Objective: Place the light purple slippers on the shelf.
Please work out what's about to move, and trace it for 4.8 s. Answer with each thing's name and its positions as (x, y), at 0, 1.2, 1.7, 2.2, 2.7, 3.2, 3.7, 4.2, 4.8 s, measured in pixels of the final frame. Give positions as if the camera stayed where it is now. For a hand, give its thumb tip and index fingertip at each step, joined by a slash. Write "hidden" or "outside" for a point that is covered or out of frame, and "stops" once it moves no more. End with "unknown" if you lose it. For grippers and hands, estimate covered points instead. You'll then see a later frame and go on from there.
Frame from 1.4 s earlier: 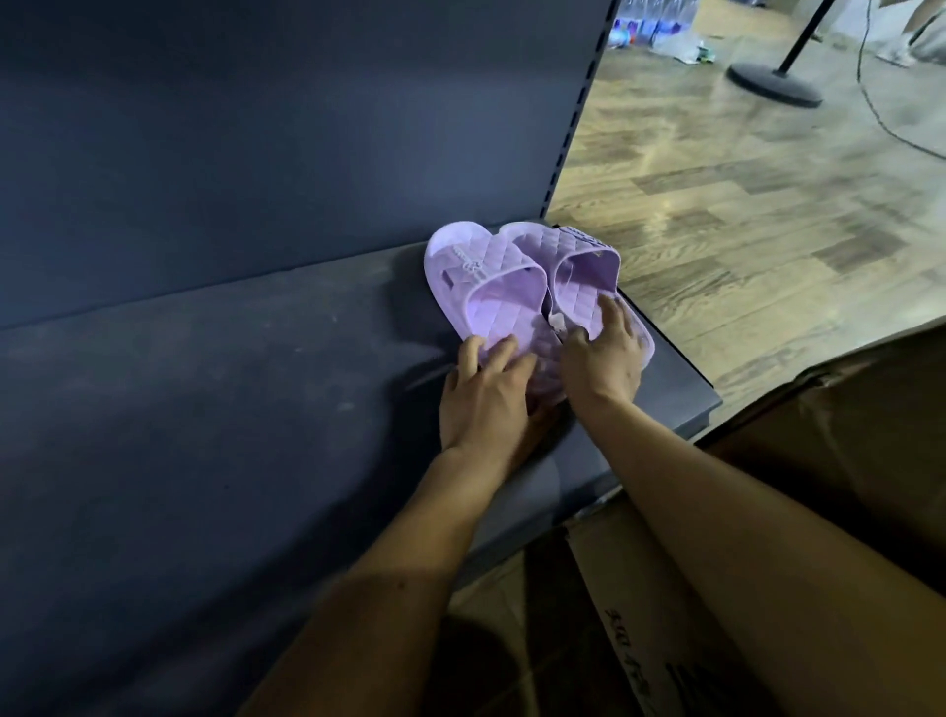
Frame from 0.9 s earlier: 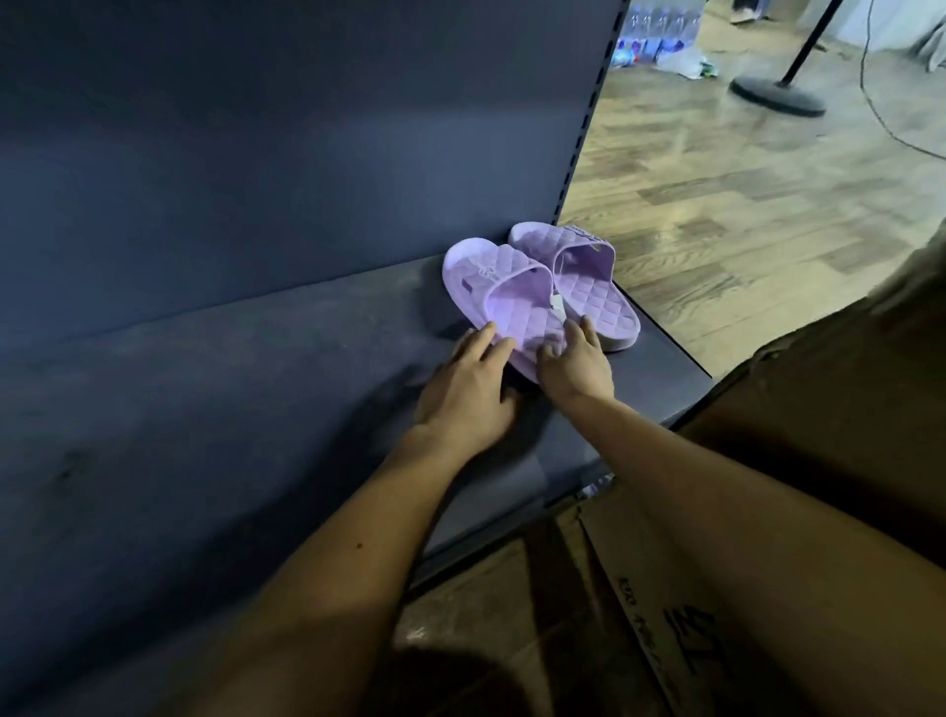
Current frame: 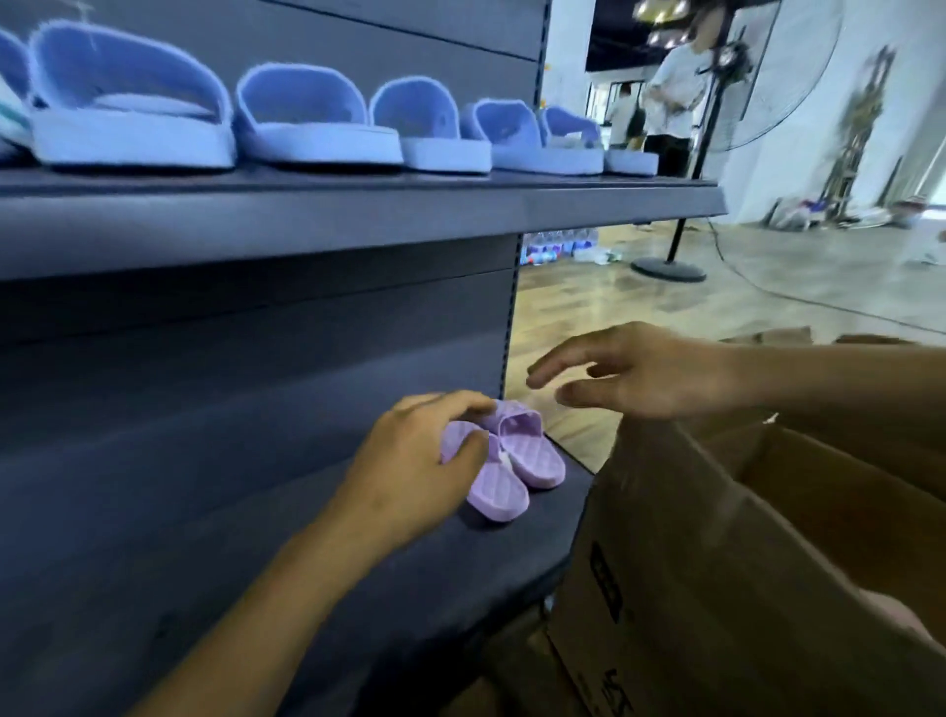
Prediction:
light purple slipper: hidden (746, 553) (746, 553) (737, 616) (728, 626) (722, 622) (774, 627) (855, 497) (850, 301)
light purple slipper: hidden (733, 709) (741, 695) outside (854, 672) outside outside outside (915, 386)
left hand: (488, 425)/(509, 408) (732, 648)/(683, 615) (761, 604)/(761, 607) (720, 552)/(700, 533) (725, 583)/(717, 518) (710, 628)/(682, 526) (766, 569)/(732, 555) (769, 524)/(812, 464) (837, 293)/(830, 190)
right hand: (549, 387)/(514, 385) (710, 599)/(706, 621) unknown

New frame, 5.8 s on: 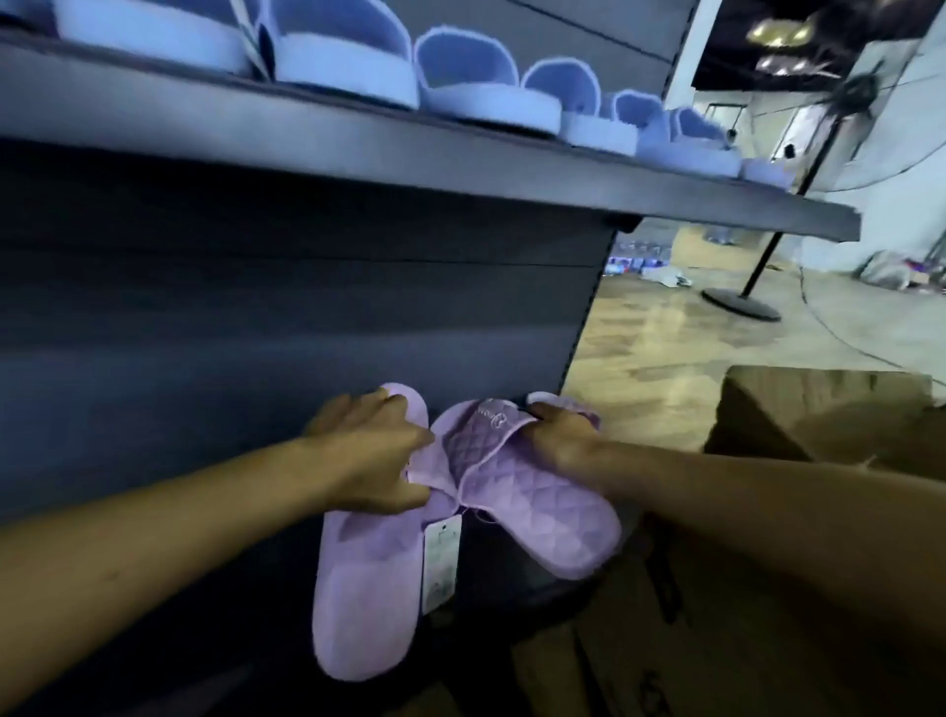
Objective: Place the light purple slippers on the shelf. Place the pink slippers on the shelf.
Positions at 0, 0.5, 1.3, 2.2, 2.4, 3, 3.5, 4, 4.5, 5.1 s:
light purple slipper: (377, 529) (334, 538) (372, 518) (395, 469) (397, 472) (405, 479) stops
light purple slipper: (525, 485) (438, 517) (445, 481) (455, 442) (470, 456) stops
pink slipper: hidden hidden hidden hidden hidden hidden (856, 656) (856, 656) (842, 628) outside
left hand: (434, 482)/(433, 438) (354, 508)/(347, 463) (396, 588)/(379, 541) (415, 511)/(405, 475) (382, 471)/(392, 452) (644, 353)/(678, 367) outside/(942, 487) (885, 617)/(881, 622) (832, 555)/(785, 530) (902, 539)/(883, 525)
right hand: (514, 424)/(507, 421) (438, 479)/(452, 475) (448, 523)/(445, 499) (462, 471)/(466, 445) (461, 426)/(455, 402) (739, 374)/(704, 380) (932, 560)/(893, 556) (859, 708)/(834, 671) (797, 642)/(794, 644) (872, 595)/(889, 584)

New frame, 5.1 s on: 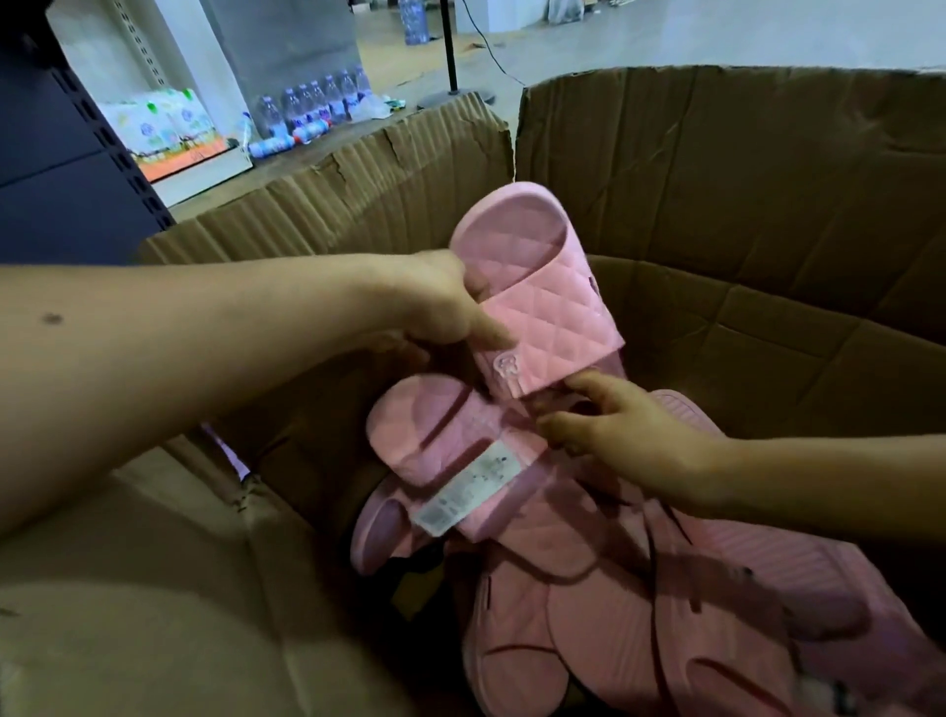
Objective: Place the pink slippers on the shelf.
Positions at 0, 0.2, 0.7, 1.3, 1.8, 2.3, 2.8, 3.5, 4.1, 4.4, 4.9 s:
pink slipper: (544, 303) (516, 276) (528, 249) (480, 430) (386, 324) hidden hidden hidden hidden outside outside
pink slipper: (480, 470) (478, 481) (515, 471) (611, 364) (576, 280) hidden hidden hidden hidden outside outside
left hand: (526, 334)/(502, 332) (513, 275)/(485, 272) (507, 240)/(487, 246) (485, 330)/(438, 351) (426, 133)/(391, 151) outside unknown
right hand: (526, 420)/(525, 405) (554, 491)/(543, 485) (514, 465)/(540, 430) (587, 329)/(606, 313) (488, 332)/(518, 225) (267, 82)/outside unknown

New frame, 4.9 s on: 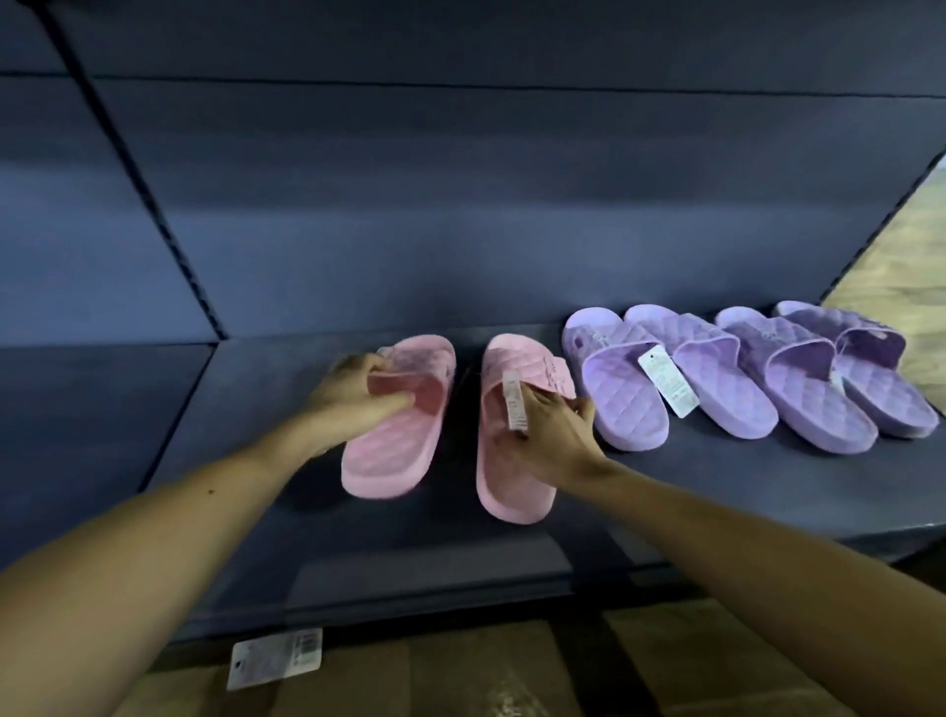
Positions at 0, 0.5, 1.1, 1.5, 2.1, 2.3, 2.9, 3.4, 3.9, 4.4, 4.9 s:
pink slipper: (399, 414) (418, 412) (447, 381) (451, 391) (591, 277) stops
pink slipper: (522, 424) (520, 403) (531, 371) (539, 385) (534, 434) stops
left hand: (412, 391)/(394, 360) (443, 422)/(419, 365) (477, 385)/(445, 340) (472, 378)/(471, 331) outside outside outside outside outside outside outside
right hand: (498, 416)/(496, 398) (477, 479)/(467, 430) (508, 446)/(480, 400) (519, 424)/(505, 360) outside unknown

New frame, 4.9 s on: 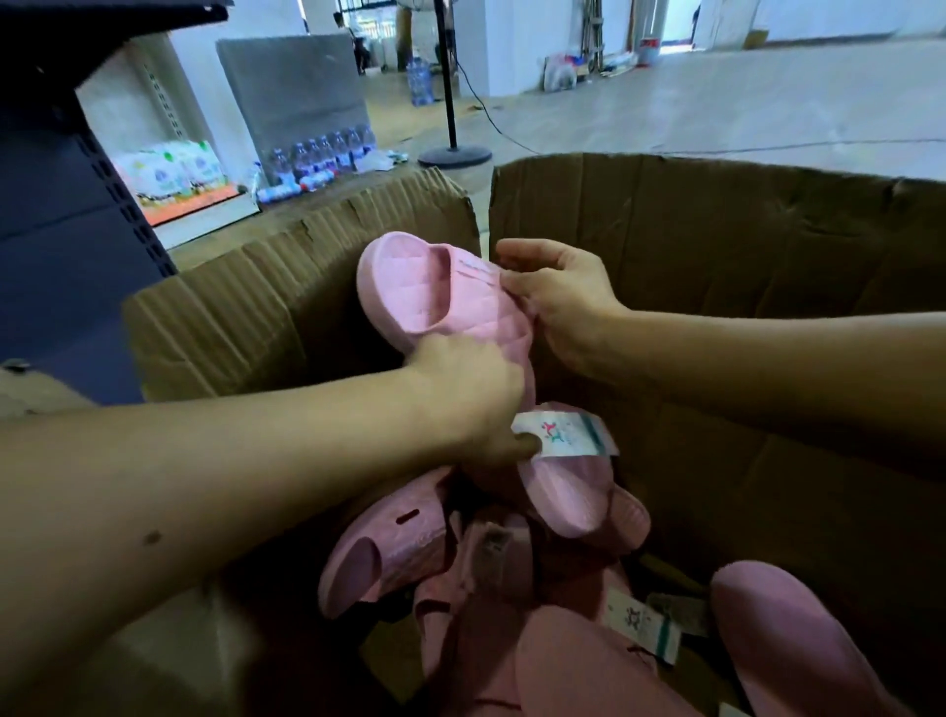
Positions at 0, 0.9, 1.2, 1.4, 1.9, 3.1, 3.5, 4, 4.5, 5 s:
pink slipper: (476, 355) (570, 334) (601, 207) hidden hidden hidden hidden hidden hidden hidden
pink slipper: (532, 470) (446, 455) (408, 309) (111, 95) hidden hidden hidden hidden hidden hidden
left hand: (552, 420)/(500, 385) (487, 348)/(454, 346) (426, 173)/(410, 156) outside unknown
right hand: (498, 282)/(490, 250) (551, 283)/(517, 244) (527, 170)/(504, 124) outside unknown

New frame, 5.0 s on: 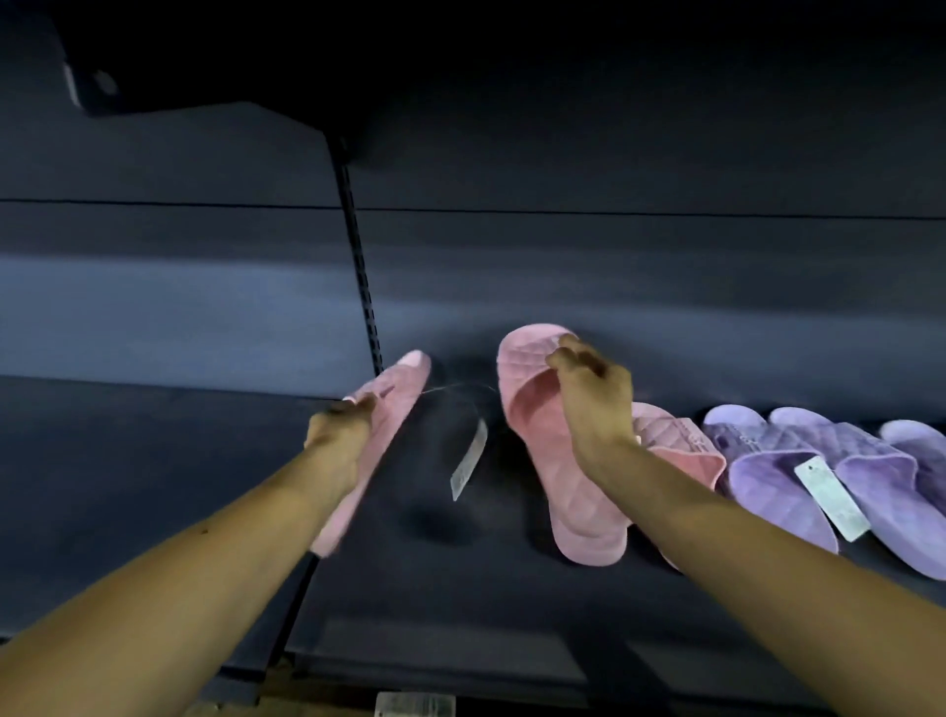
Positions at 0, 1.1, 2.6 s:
pink slipper: (562, 444) (498, 487) hidden
pink slipper: (372, 444) (412, 483) hidden
left hand: (376, 386)/(357, 416) (478, 486)/(456, 477) outside
right hand: (553, 352)/(546, 337) (482, 459)/(514, 408) unknown

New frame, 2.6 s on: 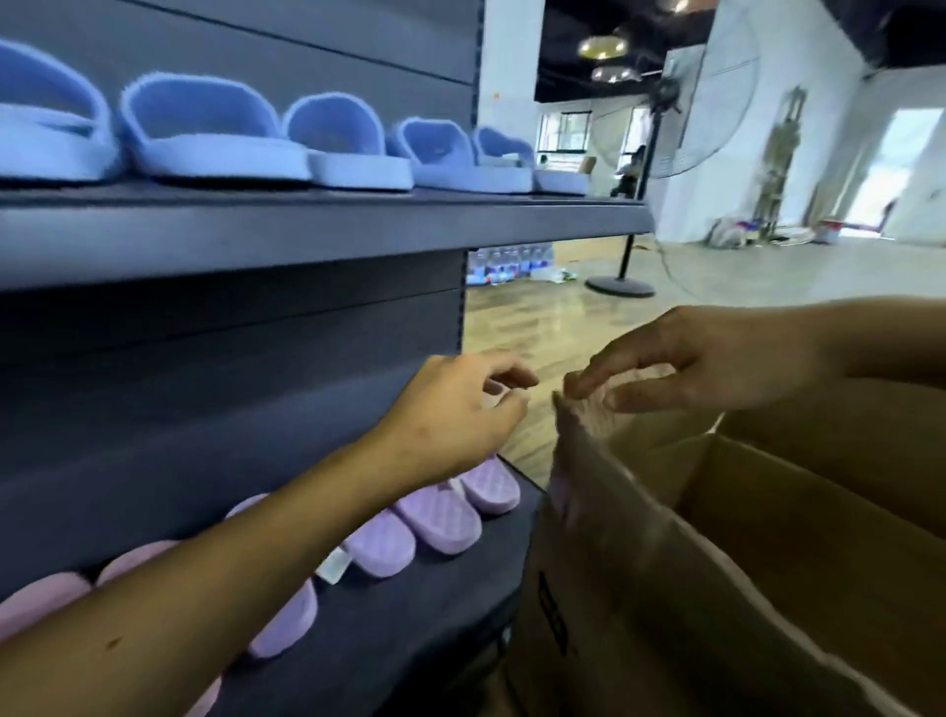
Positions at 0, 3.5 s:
left hand: (521, 391)/(544, 385) (646, 545)/(661, 483)
right hand: (592, 402)/(551, 406) (690, 548)/(686, 534)

